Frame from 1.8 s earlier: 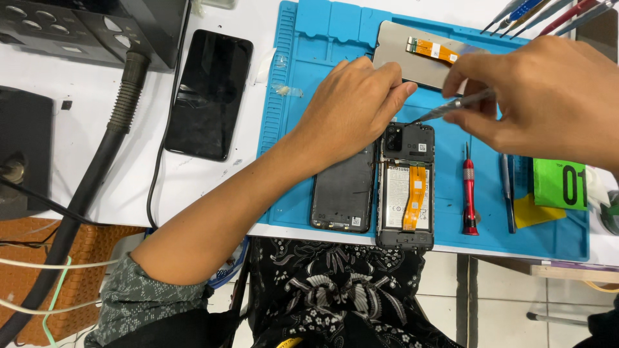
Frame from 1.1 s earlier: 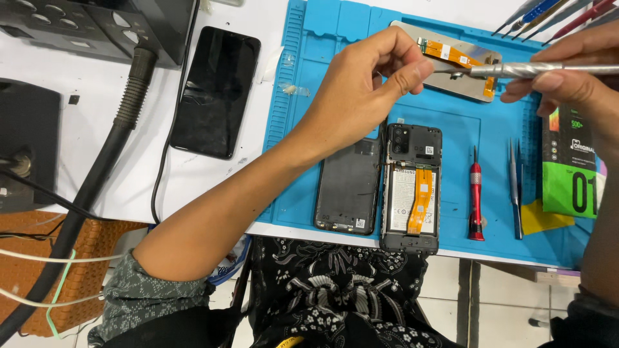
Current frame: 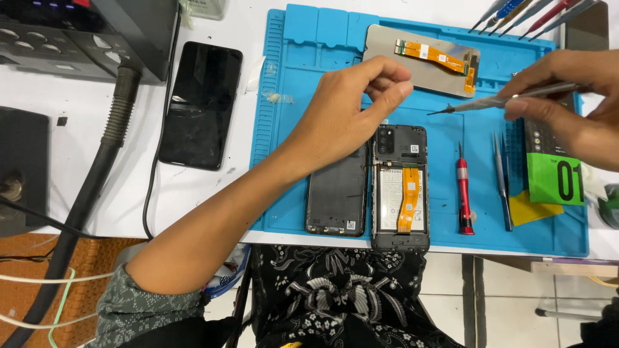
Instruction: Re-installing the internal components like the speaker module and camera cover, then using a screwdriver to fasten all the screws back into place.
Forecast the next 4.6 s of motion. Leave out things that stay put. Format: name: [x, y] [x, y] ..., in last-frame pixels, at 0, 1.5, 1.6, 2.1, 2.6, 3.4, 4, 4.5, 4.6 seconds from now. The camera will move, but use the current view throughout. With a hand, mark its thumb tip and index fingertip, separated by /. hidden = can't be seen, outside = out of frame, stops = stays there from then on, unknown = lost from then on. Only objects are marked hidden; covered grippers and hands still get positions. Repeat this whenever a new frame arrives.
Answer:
silver precision screwdriver: [508, 99] [482, 103] [464, 113] [478, 104] [479, 109] [496, 105] stops
left hand: [406, 90]/[410, 82] [386, 135]/[394, 127] [387, 135]/[393, 128] [391, 129]/[391, 125] [389, 106]/[392, 103] [419, 112]/[415, 114] [422, 94]/[412, 108] [422, 88]/[411, 105] [418, 88]/[414, 100]
right hand: [506, 104]/[503, 99] [462, 126]/[469, 97] [463, 108]/[487, 103] [456, 126]/[467, 94] [462, 129]/[474, 110] [481, 119]/[476, 95] [482, 127]/[479, 99] [487, 127]/[486, 98] [487, 126]/[488, 96]

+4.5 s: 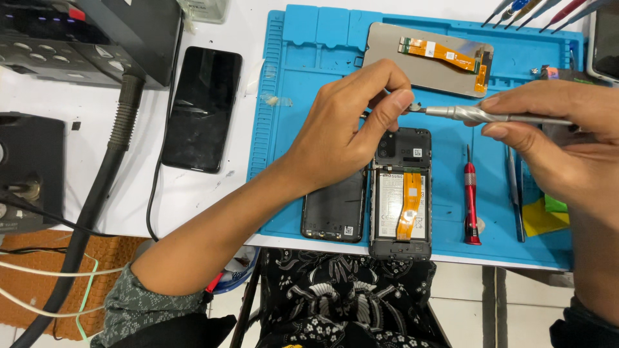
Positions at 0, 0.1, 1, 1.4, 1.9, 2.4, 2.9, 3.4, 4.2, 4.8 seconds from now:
silver precision screwdriver: [493, 116] [497, 114] [506, 103] [510, 104] [518, 111] [444, 138] [438, 130] [403, 134] [427, 121] [427, 124]
left hand: [405, 97]/[398, 113] [403, 97]/[401, 109] [399, 83]/[397, 92] [397, 80]/[398, 84] [367, 55]/[388, 40] [365, 62]/[375, 55] [359, 63]/[372, 57] [362, 62]/[371, 56] [362, 61]/[372, 55] [364, 61]/[376, 53]
right hand: [490, 134]/[489, 102] [490, 133]/[491, 101] [510, 122]/[512, 93] [504, 116]/[506, 89] [517, 126]/[514, 110] [429, 152]/[423, 140] [416, 148]/[426, 129] [407, 132]/[463, 133] [408, 147]/[421, 118] [409, 153]/[419, 114]

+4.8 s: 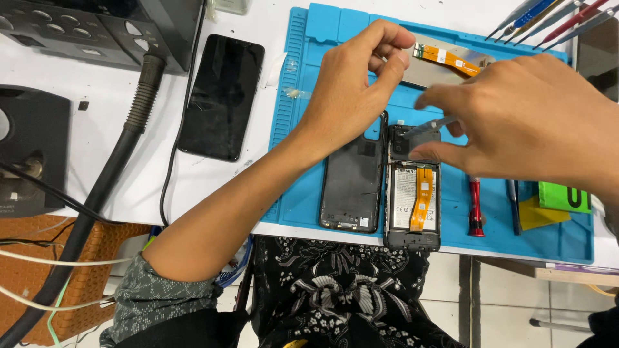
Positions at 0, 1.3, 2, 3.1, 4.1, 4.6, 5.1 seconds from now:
silver precision screwdriver: [447, 121] [525, 96] [519, 106] [519, 107] [505, 147] [469, 153] [495, 145]
left hand: [405, 55]/[414, 49] [443, 111]/[451, 102] [444, 95]/[435, 103] [441, 81]/[433, 87] [412, 157]/[424, 144] stops
right hand: [430, 147]/[438, 111] [533, 85]/[524, 90] [528, 98]/[512, 101] [518, 118]/[502, 103] [502, 154]/[489, 146] [477, 157]/[515, 154] [479, 159]/[493, 136]

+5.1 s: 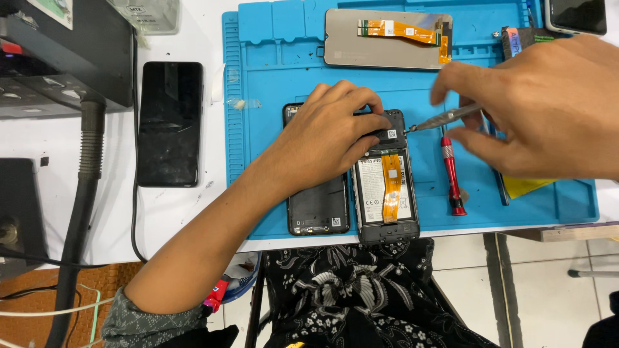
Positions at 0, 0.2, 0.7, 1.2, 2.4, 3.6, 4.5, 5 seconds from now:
silver precision screwdriver: [462, 112] [464, 114] [463, 114] [472, 111] [504, 97] [494, 108] [474, 233] [459, 231]
left hand: [376, 141]/[386, 125] [376, 141]/[386, 126] [377, 141]/[386, 125] [380, 140]/[389, 124] [385, 97]/[394, 105] [380, 98]/[383, 105] [392, 157]/[394, 140] [392, 155]/[394, 140]
right hand: [447, 132]/[460, 102] [441, 142]/[472, 105] [444, 127]/[473, 111] [451, 131]/[470, 106] [499, 111]/[492, 102] [485, 122]/[480, 94] [507, 244]/[483, 239] [476, 251]/[469, 230]

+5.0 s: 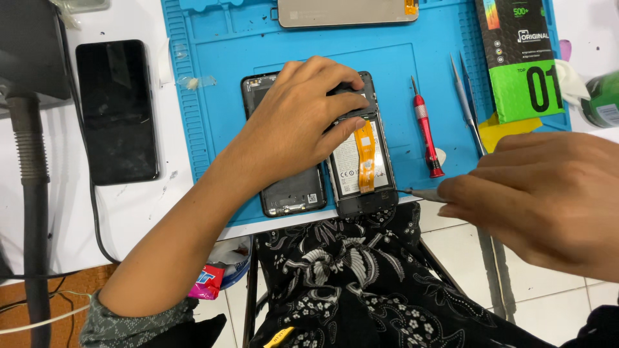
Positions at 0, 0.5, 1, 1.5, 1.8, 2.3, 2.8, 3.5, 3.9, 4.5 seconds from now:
silver precision screwdriver: [435, 195] [417, 194] [421, 195] [439, 193] [441, 192] [445, 194] [427, 196] [432, 194] [460, 185] [482, 117]
left hand: [362, 123]/[364, 106] [363, 122]/[363, 108] [362, 122]/[364, 107] [362, 122]/[364, 109] [362, 121]/[364, 108] [361, 122]/[364, 108] [361, 121]/[364, 108] [361, 121]/[364, 108] [365, 119]/[374, 101] [389, 137]/[387, 141]
right hand: [453, 213]/[446, 193] [452, 208]/[426, 197] [437, 219]/[463, 199] [443, 220]/[444, 183] [444, 220]/[445, 185] [441, 229]/[453, 180] [440, 219]/[456, 195] [443, 209]/[460, 194] [452, 204]/[442, 178] [458, 140]/[451, 111]

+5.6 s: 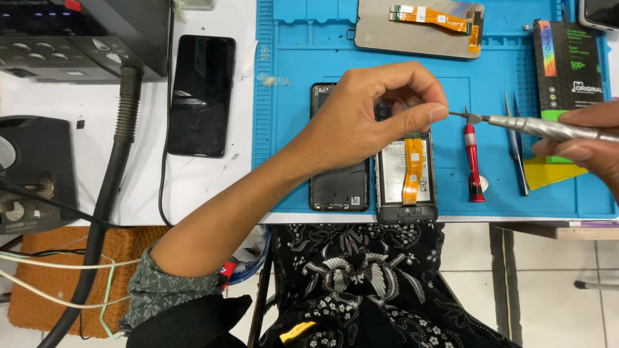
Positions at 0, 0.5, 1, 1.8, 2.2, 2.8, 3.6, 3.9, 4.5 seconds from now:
silver precision screwdriver: [542, 129] [548, 129] [514, 205] [484, 212] [473, 201] [474, 201] [558, 124] [560, 130] [516, 191]
left hand: [442, 110]/[440, 114] [449, 103]/[445, 108] [428, 89]/[420, 102] [402, 114]/[407, 94] [401, 115]/[407, 93] [400, 115]/[408, 93] [442, 101]/[429, 115] [440, 110]/[433, 123] [390, 28]/[402, 23]
right hand: [551, 146]/[541, 148] [549, 148]/[543, 126] [538, 240]/[507, 213] [484, 219]/[472, 202] [465, 210]/[452, 198] [468, 210]/[453, 201] [585, 139]/[563, 134] [596, 144]/[578, 142] [540, 200]/[522, 182]

